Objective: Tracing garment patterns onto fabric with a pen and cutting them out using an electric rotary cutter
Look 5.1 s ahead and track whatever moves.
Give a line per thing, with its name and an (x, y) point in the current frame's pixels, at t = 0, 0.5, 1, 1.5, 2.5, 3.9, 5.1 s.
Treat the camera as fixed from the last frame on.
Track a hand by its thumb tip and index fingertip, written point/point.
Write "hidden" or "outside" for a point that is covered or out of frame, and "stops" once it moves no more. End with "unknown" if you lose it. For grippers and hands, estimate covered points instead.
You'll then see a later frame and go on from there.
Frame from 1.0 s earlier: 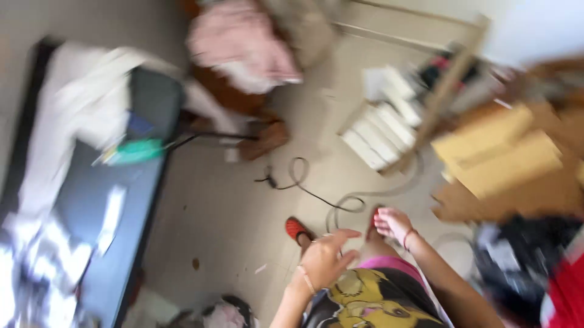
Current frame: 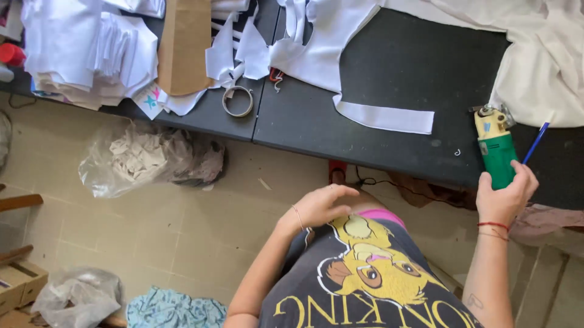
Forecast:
green electric rotary cutter: (495, 146) (497, 133) (476, 105) (389, 29) (429, 98) (538, 59) (433, 101)
large white fabric offcut: (315, 56) (319, 55) (317, 73) (303, 69) (90, 73) (152, 62) (152, 62)
narrow white fabric strip: hidden (432, 1) (432, 1) (432, 1) (432, 1) outside (145, 149)
left hand: (349, 209)/(358, 194) (345, 20)/outside (313, 97)/(308, 100) (325, 55)/(333, 45) outside (476, 8)/(472, 11) (134, 142)/(139, 146)
right hand: (490, 177)/(513, 162) (481, 154)/(517, 133) (479, 96)/(465, 100) (381, 43)/(397, 36) (414, 106)/(429, 99) (521, 63)/(527, 73) (420, 116)/(444, 97)

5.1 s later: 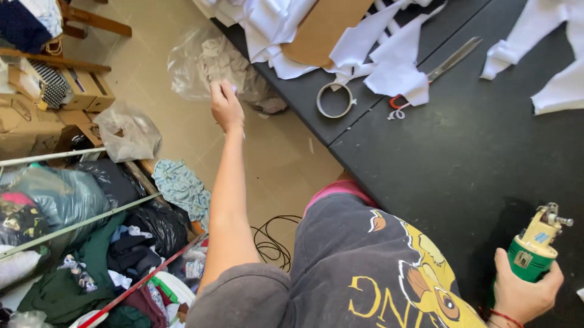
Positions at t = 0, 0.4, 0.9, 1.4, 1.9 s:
green electric rotary cutter: (533, 252) (514, 240) (507, 243) (523, 252) (542, 262)
brown paper pattern: (327, 27) (327, 27) outside outside outside
left hand: (224, 84)/(226, 87) (290, 59)/(313, 33) (266, 16)/(270, 15) outside outside/(559, 50)
right hand: (504, 251)/(549, 259) (481, 238)/(532, 250) (480, 243)/(530, 252) (526, 203)/outside outside

